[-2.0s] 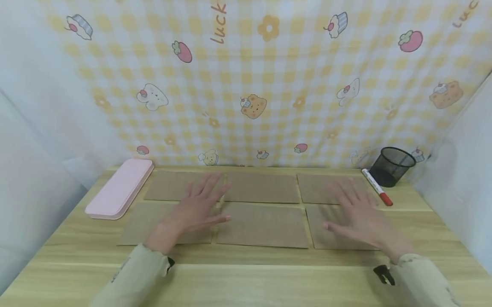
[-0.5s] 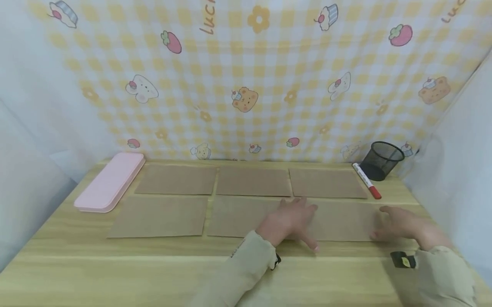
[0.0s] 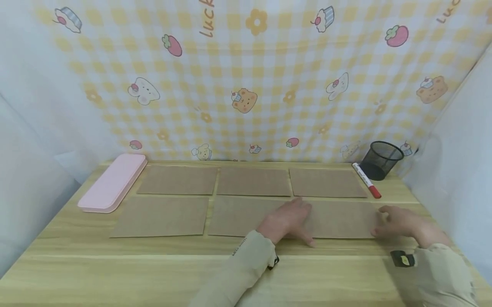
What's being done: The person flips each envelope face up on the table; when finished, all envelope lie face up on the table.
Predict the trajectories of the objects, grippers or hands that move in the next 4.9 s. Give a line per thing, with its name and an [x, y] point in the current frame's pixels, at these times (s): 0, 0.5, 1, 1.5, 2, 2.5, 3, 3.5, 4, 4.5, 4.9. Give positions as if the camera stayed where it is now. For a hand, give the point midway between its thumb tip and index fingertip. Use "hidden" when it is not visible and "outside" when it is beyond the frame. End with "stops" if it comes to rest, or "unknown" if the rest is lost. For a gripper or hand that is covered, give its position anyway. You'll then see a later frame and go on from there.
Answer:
brown paper envelope: [341, 219] [340, 217] [337, 214] [319, 192] [301, 179] [291, 182] [295, 189] [302, 187] [307, 175] [314, 174] [314, 177]
left hand: [311, 227] [310, 227] [303, 216] [282, 192] [264, 181] [253, 182] [253, 189] [247, 163] [238, 165] [270, 177] [266, 172]

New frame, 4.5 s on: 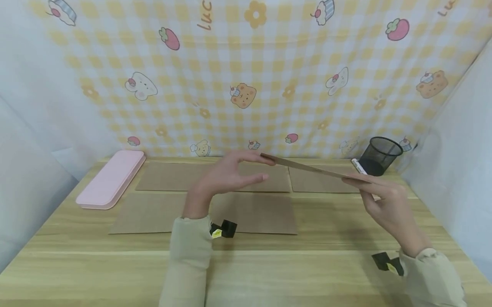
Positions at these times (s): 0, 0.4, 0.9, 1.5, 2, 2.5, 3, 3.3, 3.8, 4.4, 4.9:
brown paper envelope: [314, 170] [313, 172] [314, 173] [323, 183] [335, 201] [346, 204] [348, 206] [347, 211] [345, 215] stops
left hand: [269, 173] [265, 167] [271, 166] [284, 182] [296, 203] [306, 212] [310, 223] [316, 226] [313, 235] [320, 237] [316, 233]
right hand: [353, 184] [351, 184] [354, 185] [365, 184] [368, 199] [375, 203] [377, 203] [375, 207] [374, 212] [373, 217] [372, 216]

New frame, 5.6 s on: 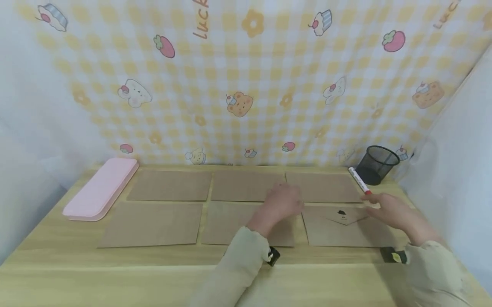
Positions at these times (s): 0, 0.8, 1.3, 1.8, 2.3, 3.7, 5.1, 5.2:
brown paper envelope: [322, 188] [322, 188] [322, 188] [325, 184] [327, 182] [314, 159] [325, 158] [323, 159]
left hand: [298, 203] [295, 181] [295, 185] [298, 186] [297, 186] [274, 161] [275, 173] [287, 173]

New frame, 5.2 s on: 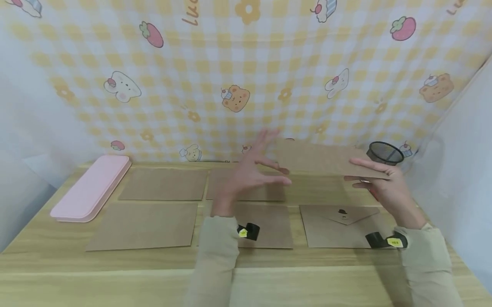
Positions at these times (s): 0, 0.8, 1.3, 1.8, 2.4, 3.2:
brown paper envelope: [326, 159] [322, 162] [330, 167] [327, 177] [334, 181] [338, 185]
left hand: [286, 174] [286, 160] [296, 169] [292, 180] [295, 201] [305, 197]
right hand: [355, 168] [347, 173] [366, 170] [364, 176] [367, 187] [369, 196]

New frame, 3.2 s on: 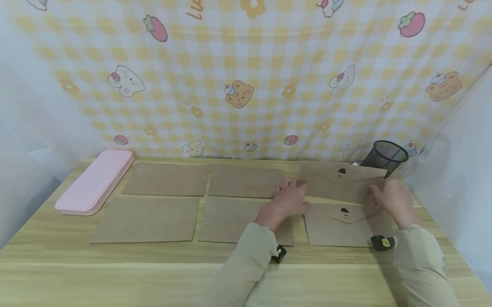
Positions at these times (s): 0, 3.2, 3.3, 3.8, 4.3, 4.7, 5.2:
brown paper envelope: [341, 183] [330, 189] stops
brown paper envelope: [247, 220] [247, 220] [247, 220] [247, 220] [246, 226] [245, 223] [238, 207]
left hand: [307, 194] [219, 221] [219, 222] [218, 226] [224, 230] [220, 227] [201, 213]
right hand: [373, 195] [326, 188] [312, 195] [266, 231] [267, 233] [268, 233] [293, 238]

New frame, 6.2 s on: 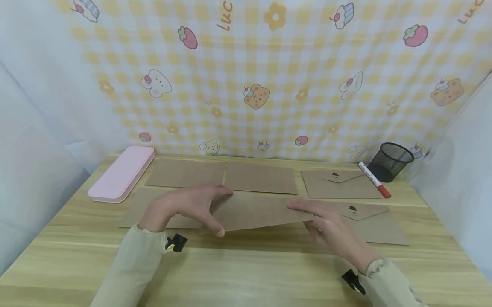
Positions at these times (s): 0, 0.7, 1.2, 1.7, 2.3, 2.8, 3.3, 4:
brown paper envelope: [260, 211] [263, 213] [278, 194] [281, 182] [274, 195] [271, 217] [267, 217] [267, 218]
left hand: [226, 213] [228, 207] [210, 160] [239, 183] [239, 198] [240, 218] stops
right hand: [304, 227] [314, 227] [316, 202] [319, 201] [309, 208] [296, 222] [289, 219] [290, 221]

